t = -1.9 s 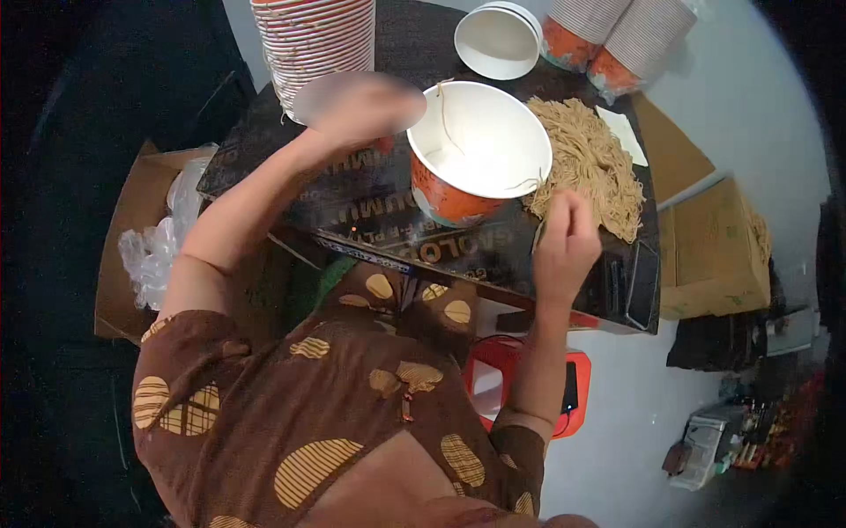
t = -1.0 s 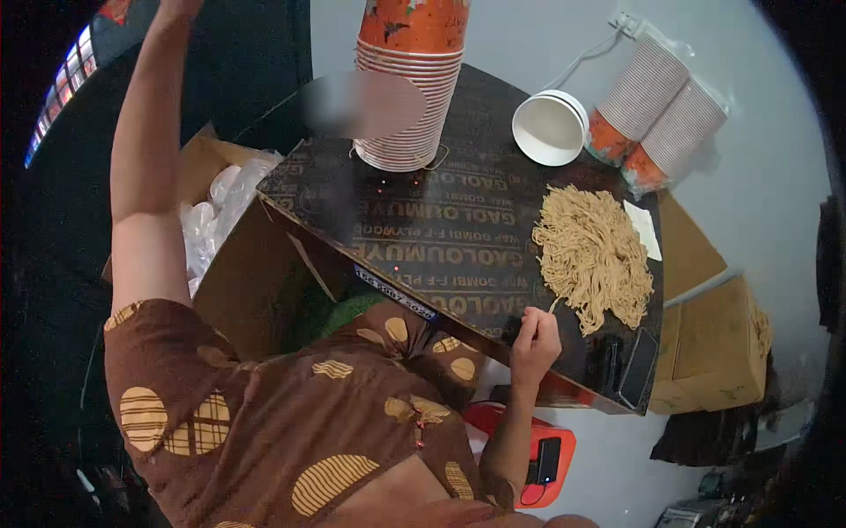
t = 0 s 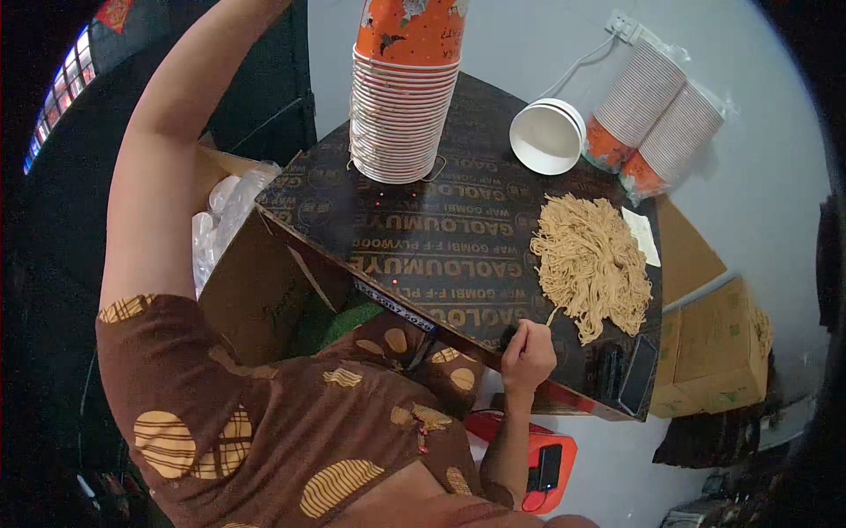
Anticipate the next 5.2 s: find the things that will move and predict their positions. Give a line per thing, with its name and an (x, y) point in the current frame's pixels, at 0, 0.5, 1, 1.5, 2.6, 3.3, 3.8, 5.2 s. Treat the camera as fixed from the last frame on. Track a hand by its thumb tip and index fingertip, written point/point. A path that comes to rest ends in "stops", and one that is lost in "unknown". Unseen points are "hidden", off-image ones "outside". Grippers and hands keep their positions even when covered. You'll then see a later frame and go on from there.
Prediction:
orange paper bucket with string handle: (412, 18) (426, 29) (417, 32) (399, 35) stops
orange paper bucket: (545, 139) (545, 139) (545, 139) (545, 139) (550, 144) (538, 141) (541, 141) (475, 212)
orange paper bucket: hidden hidden hidden hidden (563, 140) (557, 138) (557, 136) (518, 150)
left hand: outside (417, 11)/outside outside (469, 106)/(476, 98) (544, 120)/(546, 108) (538, 107)/(544, 103) (544, 102)/(555, 102) (479, 160)/(492, 165)
right hand: (526, 325)/(523, 323) (523, 326)/(523, 325) (525, 328)/(523, 326) (524, 329)/(522, 327) (517, 337)/(517, 333) (515, 336)/(514, 332) (513, 336)/(513, 331) (529, 334)/(526, 331)

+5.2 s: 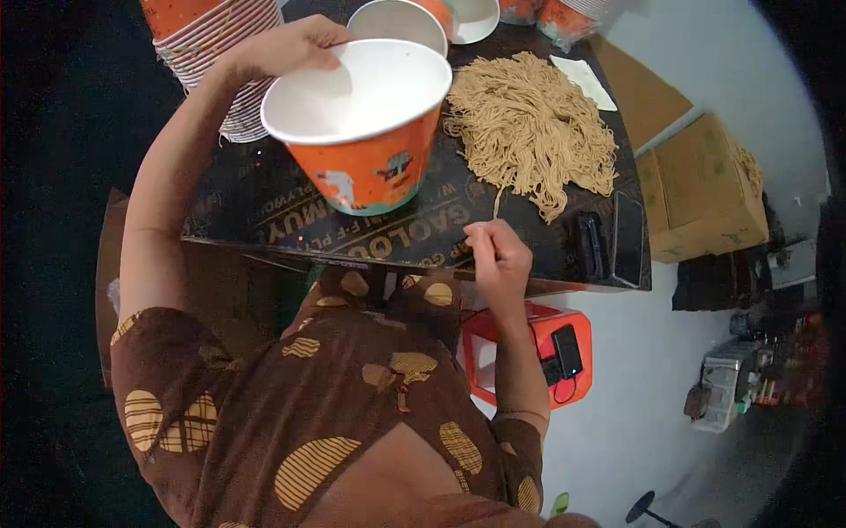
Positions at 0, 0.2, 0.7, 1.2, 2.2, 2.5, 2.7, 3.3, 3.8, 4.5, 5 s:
orange paper bucket: (360, 121) (359, 131) (361, 134) (361, 136) (359, 135) (359, 135) (356, 137) (355, 140) (355, 140) (361, 149) (365, 152)
piece of tan string: hidden hidden hidden hidden hidden hidden (469, 184) (428, 249) (390, 275) (442, 244) (436, 237)
left hand: (335, 66)/(358, 62) (322, 84)/(338, 80) (266, 73)/(279, 65) (282, 172)/(294, 175) (265, 177)/(285, 181) (262, 178)/(281, 180) (257, 177)/(275, 178) (390, 260)/(394, 251) (336, 237)/(331, 240) (365, 199)/(346, 196) (373, 201)/(350, 200)
right hand: (477, 231)/(473, 228) (519, 221)/(517, 216) (526, 191)/(525, 186) (515, 162)/(508, 154) (489, 140)/(488, 135) (484, 141)/(489, 142) (457, 191)/(462, 190) (402, 266)/(411, 219) (376, 268)/(376, 267) (434, 237)/(433, 242) (425, 234)/(427, 242)

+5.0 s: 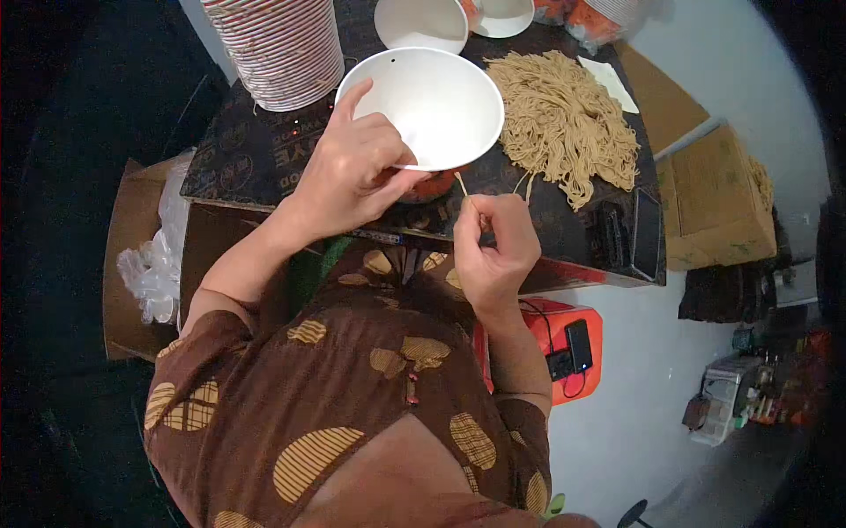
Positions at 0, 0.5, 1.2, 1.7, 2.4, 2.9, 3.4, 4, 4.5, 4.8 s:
piece of tan string: (478, 211) (471, 203) (463, 183) (459, 193) (456, 192) (471, 167) (466, 161) (472, 161) (457, 190) (459, 194)
left hand: (420, 171)/(399, 167) (417, 175)/(399, 165) (444, 171)/(442, 171) (448, 135)/(438, 147) (468, 152)/(472, 159) (469, 151)/(491, 136) (441, 62)/(447, 57) (467, 149)/(454, 156) (469, 155)/(466, 153) (477, 163)/(477, 161)
right hand: (466, 209)/(471, 214) (462, 201)/(466, 205) (459, 189)/(465, 190) (464, 210)/(468, 212) (460, 210)/(465, 207) (466, 176)/(474, 167) (464, 170)/(464, 179) (464, 175)/(468, 169) (460, 211)/(467, 208) (467, 208)/(469, 202)

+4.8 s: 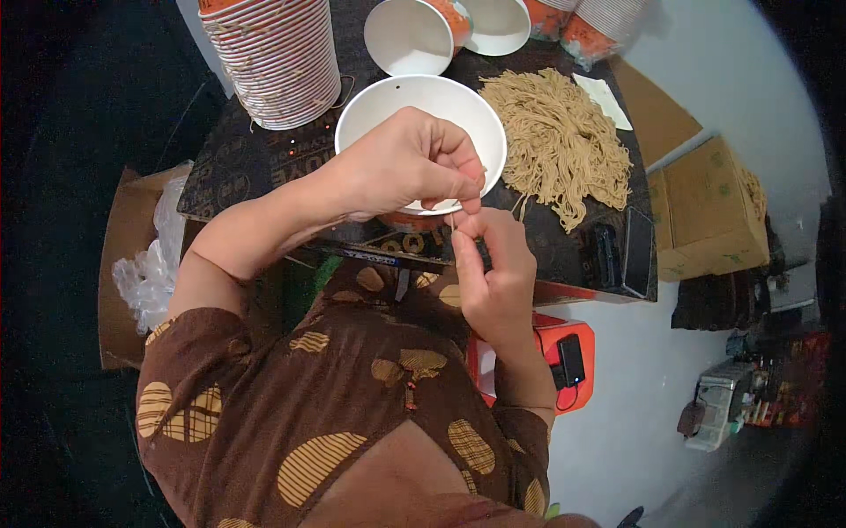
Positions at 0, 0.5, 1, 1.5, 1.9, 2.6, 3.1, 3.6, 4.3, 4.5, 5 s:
orange paper bucket: (420, 150) (420, 150) (420, 150) (420, 150) (420, 150) (420, 150) (420, 150) (429, 142) (432, 137) (429, 136) (421, 133)
piece of tan string: (453, 222) (488, 201) (473, 209) (455, 210) (452, 214) (451, 209) (456, 211) (440, 222) (443, 218) (438, 215) (451, 205)
left hand: (471, 192)/(472, 189) (473, 197)/(472, 193) (471, 196)/(466, 195) (474, 186)/(465, 190) (477, 178)/(470, 182) (462, 191)/(460, 178) (462, 183)/(461, 175) (443, 198)/(474, 176) (441, 188)/(448, 172) (441, 185)/(447, 171) (453, 163)/(441, 171)
right hand: (461, 234)/(463, 229) (519, 187)/(518, 167) (522, 136)/(516, 120) (521, 144)/(525, 130) (471, 200)/(486, 186) (463, 203)/(471, 199) (482, 194)/(489, 188) (484, 181)/(479, 169) (464, 185)/(468, 177) (465, 197)/(474, 194) (456, 213)/(456, 215)

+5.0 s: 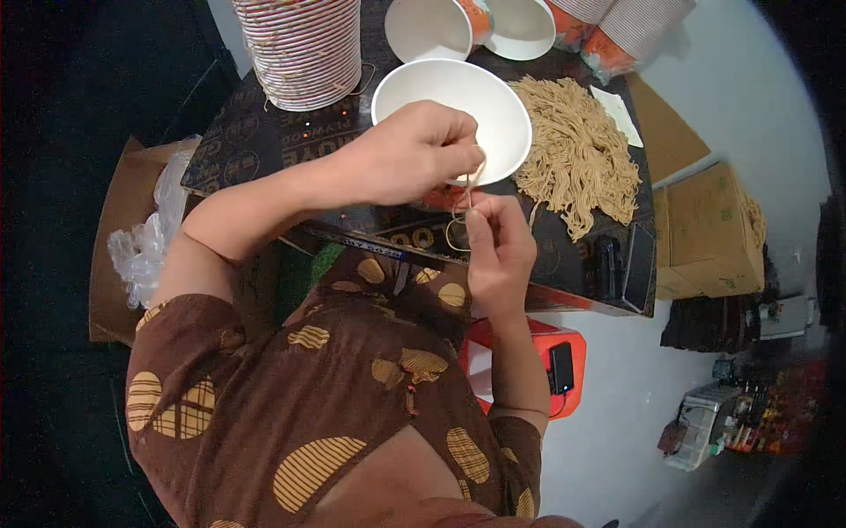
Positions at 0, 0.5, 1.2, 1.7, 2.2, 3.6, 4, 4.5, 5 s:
piece of tan string: (467, 205) (468, 224) (514, 199) (517, 220) (473, 228) (487, 200) (482, 200) (486, 198) (477, 192)
left hand: (474, 162)/(461, 170) (491, 162)/(470, 179) (490, 158)/(497, 143) (468, 192)/(455, 184) (470, 185)/(460, 184) (473, 169)/(464, 169) stops
right hand: (470, 213)/(470, 215) (473, 210)/(466, 214) (542, 199)/(537, 177) (543, 208)/(541, 203) (480, 229)/(485, 218) (489, 199)/(488, 209) (478, 205)/(481, 214) (492, 202)/(488, 199) (472, 200)/(478, 192)

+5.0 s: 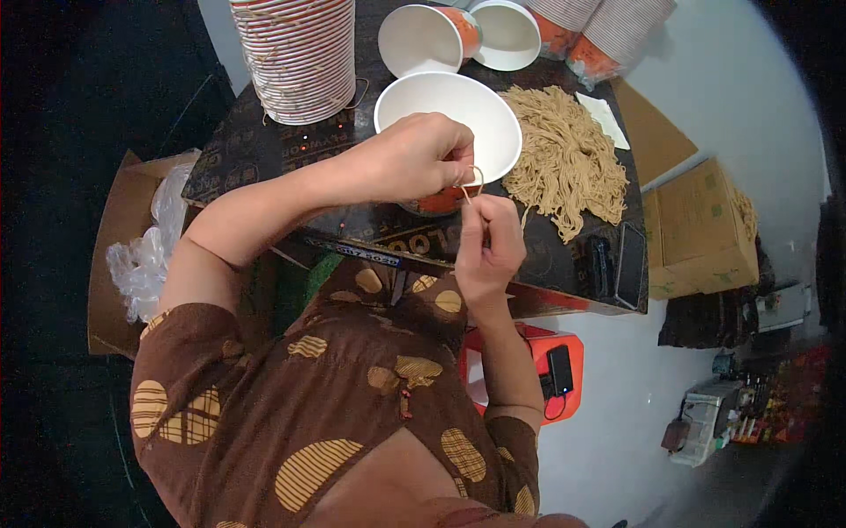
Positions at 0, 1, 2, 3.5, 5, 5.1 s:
orange paper bucket: (447, 137) (447, 137) (447, 137) (411, 125) (454, 143) (454, 143)
piece of tan string: (471, 198) (466, 202) (465, 197) (498, 203) (516, 174) (516, 173)
left hand: (469, 176)/(458, 173) (450, 193)/(449, 182) (446, 178)/(450, 169) (438, 164)/(481, 140) (475, 218)/(452, 244) (472, 220)/(452, 244)
right hand: (466, 205)/(471, 198) (476, 184)/(481, 187) (471, 193)/(465, 190) (509, 295)/(500, 295) (494, 255)/(506, 237) (487, 253)/(495, 237)

